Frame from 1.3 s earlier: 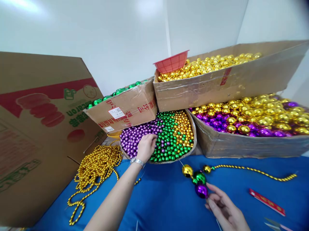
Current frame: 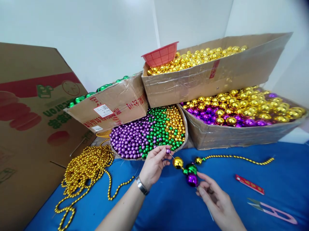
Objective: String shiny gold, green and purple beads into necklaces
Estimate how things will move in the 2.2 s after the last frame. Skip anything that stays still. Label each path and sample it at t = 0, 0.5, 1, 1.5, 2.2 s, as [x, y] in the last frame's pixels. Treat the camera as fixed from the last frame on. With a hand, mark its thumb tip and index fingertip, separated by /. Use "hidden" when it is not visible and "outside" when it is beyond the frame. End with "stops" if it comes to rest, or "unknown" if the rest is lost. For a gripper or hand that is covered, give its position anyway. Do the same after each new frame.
partly strung bead necklace: [190, 169] [192, 172] [196, 173] [197, 173] [194, 166]
long beading needle: [172, 157] [184, 162] [198, 169] [216, 178] outside
small purple bead: [168, 151] [182, 172] hidden hidden hidden
left hand: [167, 149]/[171, 148] [182, 170]/[181, 167] [203, 184]/[208, 182] [213, 207]/[215, 188] [225, 218]/[221, 188]
right hand: [202, 188]/[198, 175] [203, 192]/[198, 180] [207, 188]/[199, 175] [214, 189]/[205, 185] [291, 210]/[272, 206]

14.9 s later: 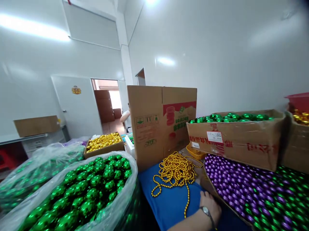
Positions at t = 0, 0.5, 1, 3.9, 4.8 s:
large green bead: hidden hidden hidden [220, 218] outside
left hand: [219, 209]/[220, 210] [196, 193]/[196, 198] outside [211, 204]/[222, 209] outside

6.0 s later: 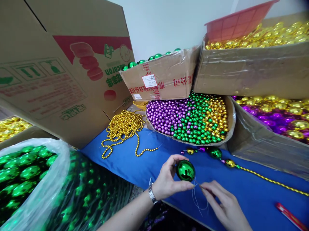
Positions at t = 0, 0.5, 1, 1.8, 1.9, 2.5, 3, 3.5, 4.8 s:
long beading needle: [197, 184] [198, 184] [198, 184] [197, 184] [197, 184] [196, 160] [235, 153] [232, 150] hidden
large green bead: [185, 171] [188, 170] [188, 172] [188, 168] [188, 169] [205, 174] [244, 169] [242, 167] [226, 171]
left hand: [193, 189]/[185, 160] [194, 188]/[188, 158] [193, 187]/[190, 158] [190, 178]/[189, 155] [191, 179]/[189, 156] [188, 141]/[187, 136] [200, 119]/[202, 118] [210, 113]/[213, 115] [236, 153]/[233, 155]
right hand: [205, 194]/[200, 187] [203, 194]/[200, 190] [203, 194]/[198, 188] [203, 194]/[198, 189] [202, 194]/[198, 189] [212, 186]/[213, 192] [245, 183]/[245, 186] [244, 182]/[245, 189] [236, 181]/[231, 170]

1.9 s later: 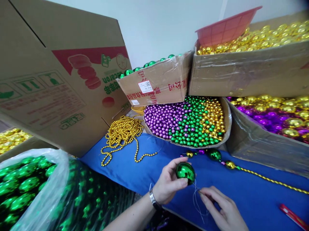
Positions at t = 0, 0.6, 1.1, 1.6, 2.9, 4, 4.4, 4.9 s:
long beading needle: [197, 188] [194, 164] [234, 154] [230, 152] hidden [245, 151] [224, 160] [223, 161]
large green bead: [185, 173] [204, 178] [243, 171] [241, 169] [226, 174] stops
medium purple bead: hidden hidden hidden hidden hidden [257, 101] [212, 136] [211, 140]
left hand: [188, 184]/[187, 160] [184, 145]/[184, 140] [197, 122]/[198, 121] [207, 115]/[210, 117] [233, 155]/[230, 157] [270, 103]/[264, 99] [210, 131]/[211, 129] [216, 145]/[214, 135]
right hand: [203, 199]/[198, 194] [212, 190]/[213, 197] [244, 185]/[245, 188] [244, 185]/[246, 191] [237, 183]/[231, 172] [260, 177]/[244, 168] [243, 190]/[231, 178] [245, 192]/[234, 178]

